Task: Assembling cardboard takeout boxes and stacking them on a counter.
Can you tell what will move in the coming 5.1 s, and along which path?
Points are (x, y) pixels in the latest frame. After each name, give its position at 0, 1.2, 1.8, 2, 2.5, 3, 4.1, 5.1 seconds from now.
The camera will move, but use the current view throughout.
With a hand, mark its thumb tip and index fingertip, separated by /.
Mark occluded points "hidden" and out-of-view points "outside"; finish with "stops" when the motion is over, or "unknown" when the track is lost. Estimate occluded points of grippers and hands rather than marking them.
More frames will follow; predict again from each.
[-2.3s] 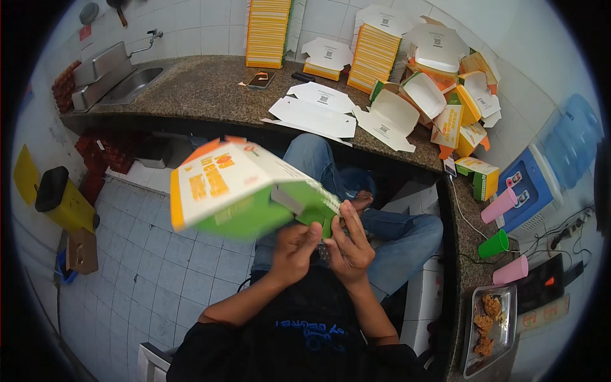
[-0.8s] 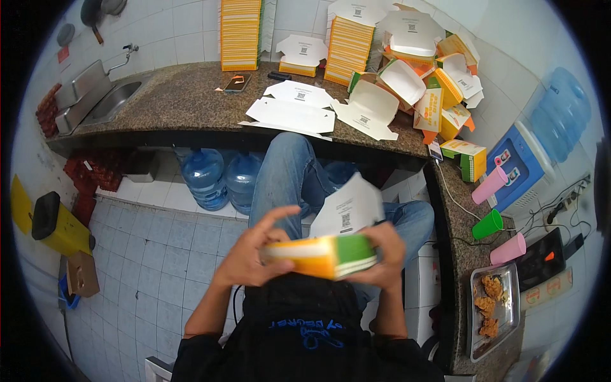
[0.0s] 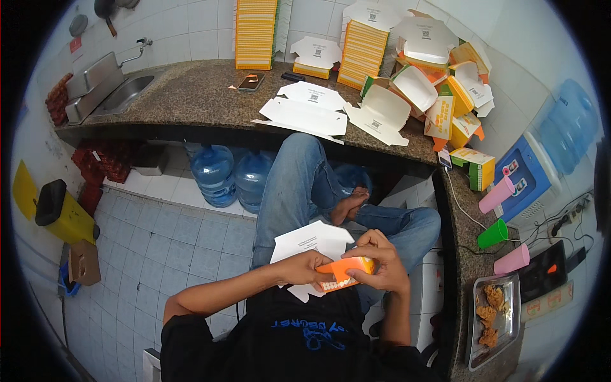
orange and green takeout box: (329, 265) (319, 192) (329, 207) (330, 224) (340, 250) (336, 221) (357, 118) (302, 91)
orange and green takeout box: (304, 112) (304, 112) (304, 112) (304, 112) (304, 112) (304, 112) (299, 94) (326, 139)
left hand: (336, 278)/(340, 277) (340, 243)/(347, 234) (339, 240)/(346, 248) (334, 240)/(344, 248) (309, 256)/(337, 205) (310, 252)/(322, 215) (288, 120)/(305, 95) (306, 200)/(306, 156)
right hand: (352, 275)/(349, 255) (335, 253)/(350, 247) (340, 238)/(352, 233) (335, 248)/(348, 226) (369, 261)/(367, 233) (408, 211)/(371, 205) (376, 142)/(369, 136) (331, 176)/(334, 161)

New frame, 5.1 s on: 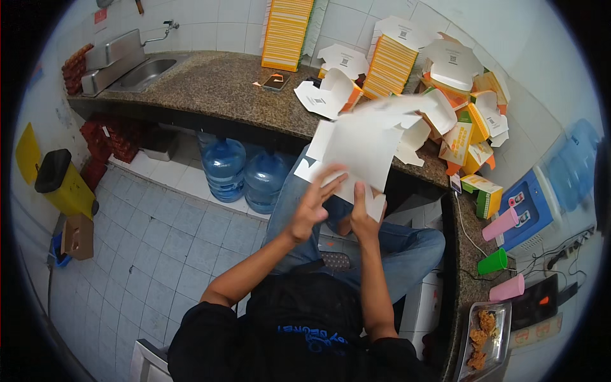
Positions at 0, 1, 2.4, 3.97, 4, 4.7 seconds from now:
orange and green takeout box: (361, 153) (290, 190) (375, 150) (375, 211) (374, 208) (382, 246)
left hand: (329, 209)/(335, 166) (329, 206)/(334, 192) (398, 207)/(408, 190) (355, 246)/(359, 235) (358, 253)/(364, 244) (387, 275)/(385, 284)
right hand: (353, 188)/(357, 174) (337, 227)/(357, 198) (421, 221)/(417, 206) (412, 250)/(416, 242) (409, 248)/(417, 239) (414, 253)/(412, 248)

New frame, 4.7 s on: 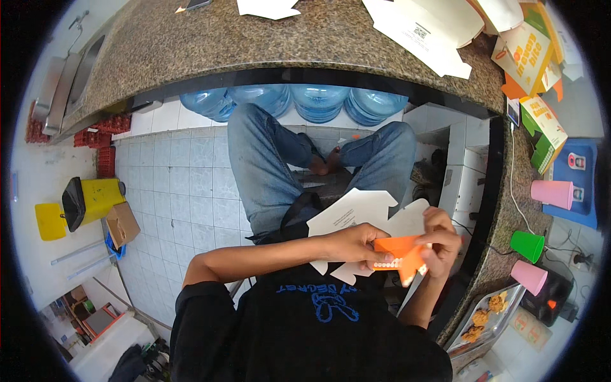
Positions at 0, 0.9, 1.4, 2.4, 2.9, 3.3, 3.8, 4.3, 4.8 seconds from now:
orange and green takeout box: (382, 244) (313, 206) (302, 196) (271, 142) (294, 126) (357, 160) (359, 142) (294, 6) (352, 0)
left hand: (391, 258)/(393, 258) (322, 209)/(311, 224) (301, 221)/(296, 220) (255, 141)/(282, 138) (298, 150)/(326, 135) (156, 104)/(232, 54) (289, 148)/(332, 127) (252, 6)/outside outside
right hand: (425, 255)/(426, 241) (362, 220)/(372, 197) (325, 207)/(321, 199) (301, 203)/(301, 178) (312, 163)/(341, 144) (413, 100)/(399, 65) (356, 47)/(327, 44) outside outside/(328, 0)

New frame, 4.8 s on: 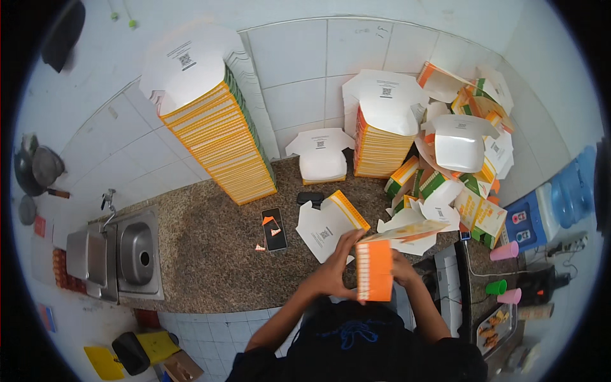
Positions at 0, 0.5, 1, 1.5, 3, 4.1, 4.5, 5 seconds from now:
orange and green takeout box: (331, 224) (331, 224) (331, 224) (331, 224) (248, 235) (241, 236) stops
orange and green takeout box: (384, 263) (399, 257) (437, 157) (443, 175) (317, 232) stops
tall stack of nested takeout boxes: (385, 132) (376, 127) (378, 129) (376, 122) (196, 267) (197, 258) (197, 257) (188, 256)
left hand: (362, 287)/(357, 234) (362, 117)/(346, 113) (361, 121)/(348, 125) (347, 141)/(337, 126) (168, 296)/(180, 284) (181, 280)/(192, 270) (179, 279)/(191, 269) (159, 286)/(177, 274)
right hand: (376, 257)/(370, 258) (408, 253)/(401, 254) (418, 150)/(425, 139) (394, 135)/(388, 124) (259, 215)/(258, 225) (201, 228)/(214, 227) (209, 229)/(219, 234) (339, 197)/(332, 190)

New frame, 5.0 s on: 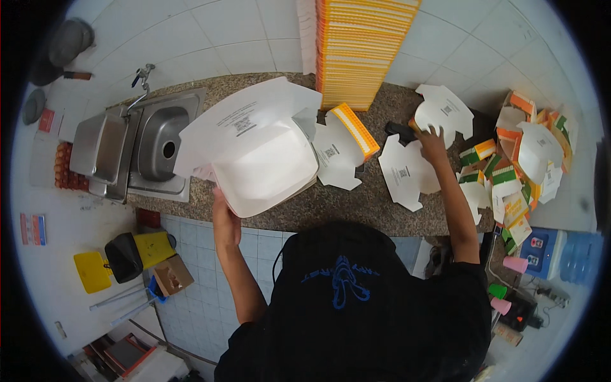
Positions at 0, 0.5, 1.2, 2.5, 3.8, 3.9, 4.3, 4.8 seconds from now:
orange and green takeout box: (346, 143) (346, 143) (346, 143) (346, 143) (376, 90) (370, 80) (245, 142) (254, 153)
orange and green takeout box: (411, 172) (436, 138) (257, 148) (269, 143) (264, 153) (264, 153) hidden hidden
tall stack of nested takeout boxes: (263, 158) (274, 163) stops
left hand: (206, 193)/(229, 177) (236, 199)/(216, 184) (271, 215)/(257, 213) (269, 197)/(235, 182) (277, 218)/(266, 217) (276, 218)/(265, 216) (272, 211)/(259, 208) (269, 211)/(260, 212)
right hand: (420, 144)/(417, 134) (444, 140)/(446, 137) (296, 116)/(296, 103) (243, 199)/(248, 186) (412, 90)/(410, 79) (406, 91)/(407, 83) (286, 109)/(294, 101) (278, 144)/(277, 129)

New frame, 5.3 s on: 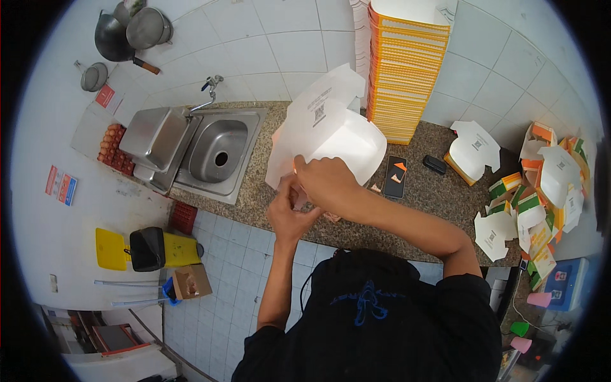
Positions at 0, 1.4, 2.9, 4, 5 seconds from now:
orange and green takeout box: (334, 138) (331, 151) hidden hidden hidden
short stack of nested takeout boxes: (472, 153) (474, 158) (319, 143) (317, 152) (330, 135)
left hand: (323, 200)/(300, 180) (337, 217)/(332, 209) (330, 204)/(322, 203) (337, 203)/(301, 180) (325, 204)/(319, 196)
right hand: (303, 183)/(307, 171) (472, 179)/(479, 183) (355, 126)/(357, 108) (331, 116)/(337, 114) (523, 234)/(526, 226)

